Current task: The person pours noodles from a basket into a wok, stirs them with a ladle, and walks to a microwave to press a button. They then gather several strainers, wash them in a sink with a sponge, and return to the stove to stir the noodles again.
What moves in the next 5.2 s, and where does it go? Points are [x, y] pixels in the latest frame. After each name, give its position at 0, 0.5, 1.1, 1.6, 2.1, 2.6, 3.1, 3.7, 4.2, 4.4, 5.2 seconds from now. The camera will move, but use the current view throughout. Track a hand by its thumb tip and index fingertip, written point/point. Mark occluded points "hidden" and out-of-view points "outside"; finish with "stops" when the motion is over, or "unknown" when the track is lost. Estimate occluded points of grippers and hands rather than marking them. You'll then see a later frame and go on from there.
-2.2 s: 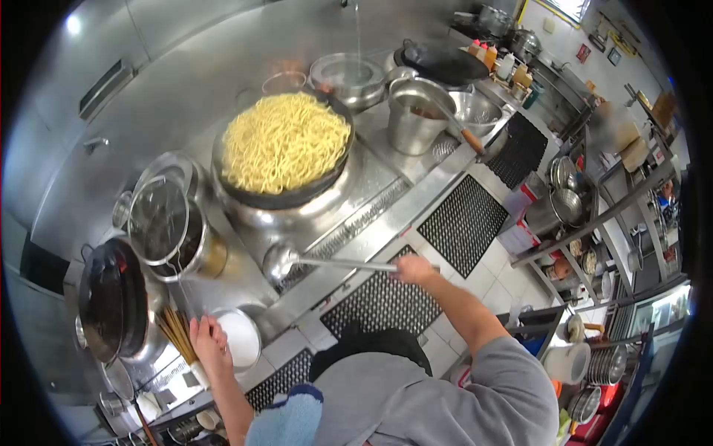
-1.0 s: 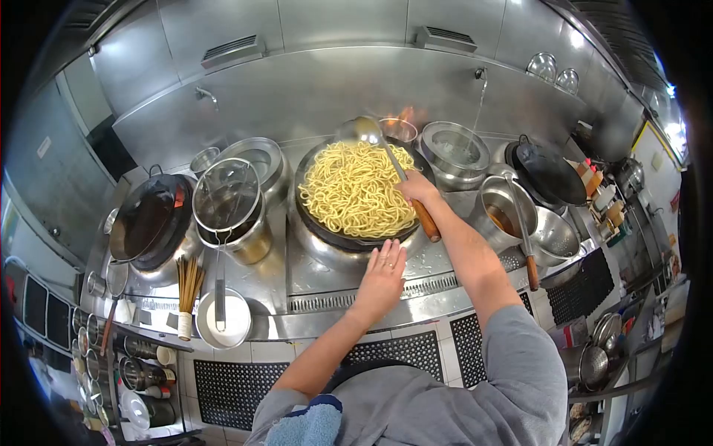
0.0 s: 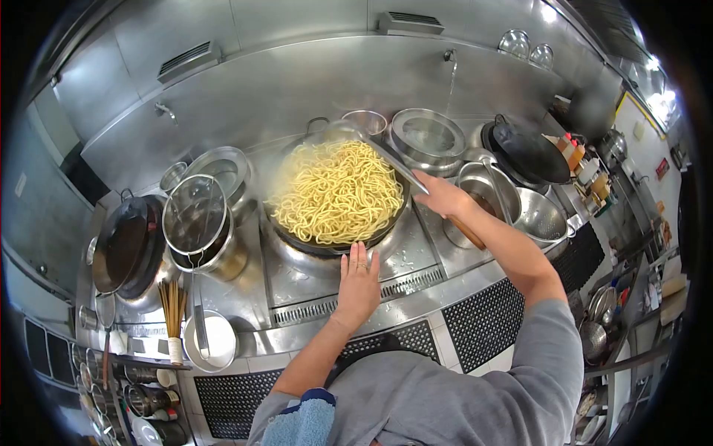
long steel ladle with wooden handle: [407, 176] [391, 192] [397, 204] [428, 231] [427, 204] [410, 178] [391, 172] [387, 165] [353, 165] [332, 178] [395, 187]
left hand: [378, 283]/[372, 251] [377, 287]/[369, 251] [373, 269]/[368, 246] [372, 247]/[364, 252] [372, 246]/[365, 252] [370, 245]/[365, 251] [371, 244]/[365, 251] [371, 247]/[364, 251] [369, 248]/[363, 252] [369, 247]/[363, 252] [319, 276]/[318, 274]
right hand: [421, 199]/[417, 173] [396, 214]/[389, 203] [423, 242]/[418, 207] [473, 276]/[460, 236] [465, 233]/[445, 204] [449, 198]/[424, 174] [421, 187]/[401, 167] [410, 177]/[393, 158] [366, 180]/[355, 156] [362, 196]/[344, 172] [449, 209]/[422, 184]

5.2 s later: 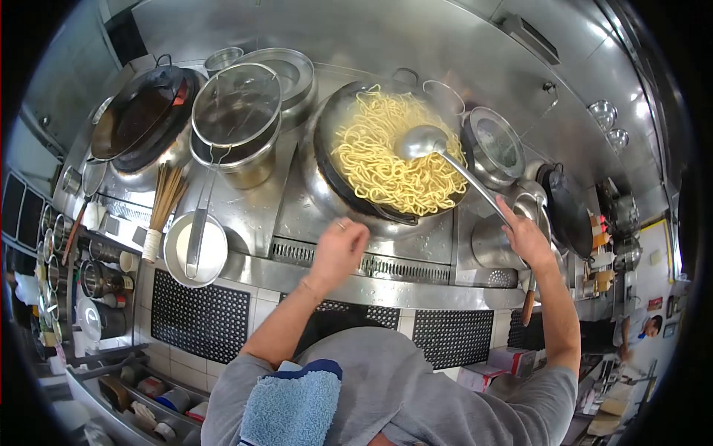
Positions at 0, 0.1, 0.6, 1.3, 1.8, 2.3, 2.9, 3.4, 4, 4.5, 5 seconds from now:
long steel ladle with wooden handle: [474, 182] [476, 186] [473, 198] [472, 206] [474, 206] [453, 233] [469, 236] [479, 293] [482, 247] [479, 215] [476, 186]
left hand: [363, 234]/[364, 232] [344, 208]/[344, 207] [339, 129]/[339, 132] [365, 134]/[365, 129] [344, 165]/[342, 162] [329, 229]/[327, 227] [310, 253]/[315, 243] [388, 247]/[401, 223] [407, 256]/[407, 219] [409, 257]/[407, 219] [402, 255]/[402, 218]
right hand: [509, 230]/[502, 196] [506, 233]/[501, 198] [491, 248]/[494, 211] [485, 250]/[490, 215] [485, 253]/[493, 219] [471, 275]/[462, 245] [499, 273]/[473, 256] [469, 327]/[478, 308] [491, 290]/[497, 256] [491, 254]/[491, 225] [486, 216]/[486, 185]

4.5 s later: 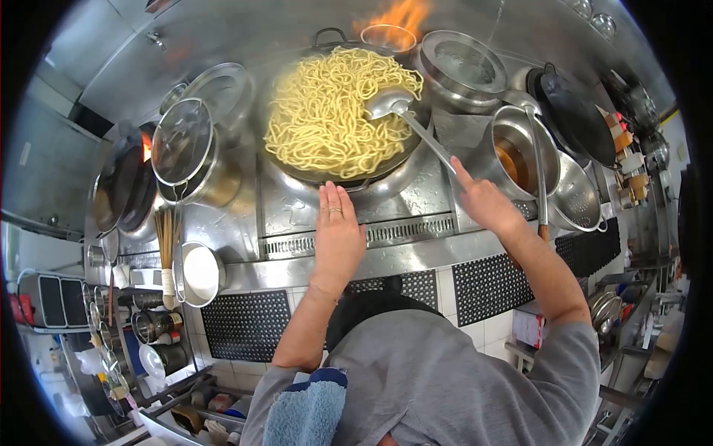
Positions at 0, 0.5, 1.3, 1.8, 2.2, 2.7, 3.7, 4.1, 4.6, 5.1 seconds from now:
long steel ladle with wooden handle: [439, 152] [424, 120] [393, 107] [405, 114] [391, 160] [415, 182] [493, 21] [467, 63] [505, 56] [468, 153]
left hand: [362, 226]/[340, 189] [356, 226]/[336, 189] [356, 225]/[336, 190] [353, 230]/[337, 191] [351, 234]/[336, 192] [348, 232]/[338, 193] [346, 280]/[337, 257] [337, 309]/[326, 291] [331, 316]/[326, 299] [319, 335]/[318, 317]
right hand: [470, 195]/[459, 159] [448, 150]/[436, 114] [412, 128]/[392, 99] [437, 149]/[411, 104] [419, 197]/[405, 150] [432, 230]/[432, 183] [487, 30]/[489, 31] [461, 60]/[465, 66] [512, 41]/[513, 48] [478, 163]/[466, 154]

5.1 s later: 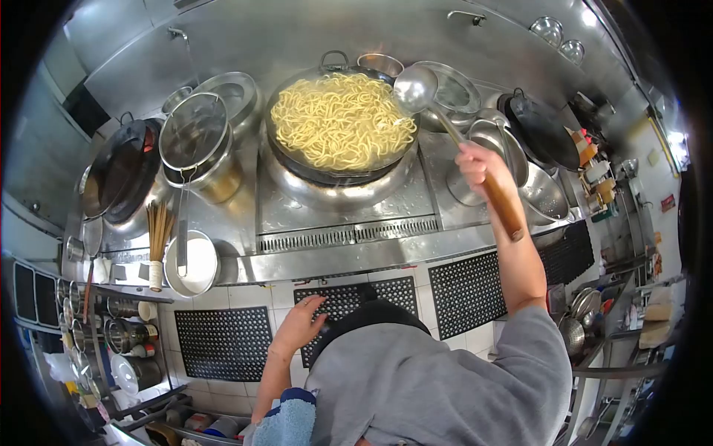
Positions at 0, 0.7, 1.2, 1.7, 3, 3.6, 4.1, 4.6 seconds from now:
long steel ladle with wooden handle: [457, 138] [424, 149] [398, 156] [410, 169] [386, 142] [268, 124] [126, 333] [126, 294]
left hand: [325, 316]/[324, 298] [360, 216]/[357, 202] [371, 246]/[364, 220] [365, 254]/[360, 231] [364, 183]/[363, 177] [297, 277]/[268, 251] [173, 388]/[176, 397] [155, 359]/[155, 367]
right hand: [464, 144]/[455, 140] [444, 189]/[437, 154] [435, 195]/[418, 170] [453, 189]/[422, 184] [402, 179]/[397, 144] [257, 236]/[272, 166] [246, 342]/[237, 325] [160, 318]/[156, 298]

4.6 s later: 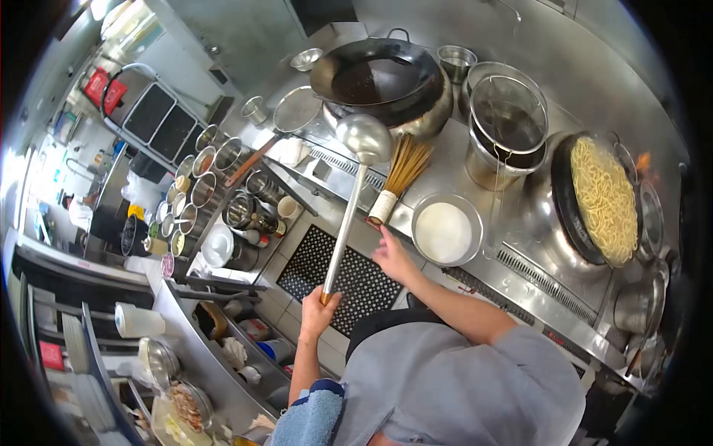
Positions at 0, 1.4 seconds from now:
long steel ladle with wooden handle: [351, 209] [229, 162]
left hand: [339, 294]/[328, 300] [240, 170]/[239, 169]
right hand: [374, 257]/[380, 233] [365, 239]/[367, 225]

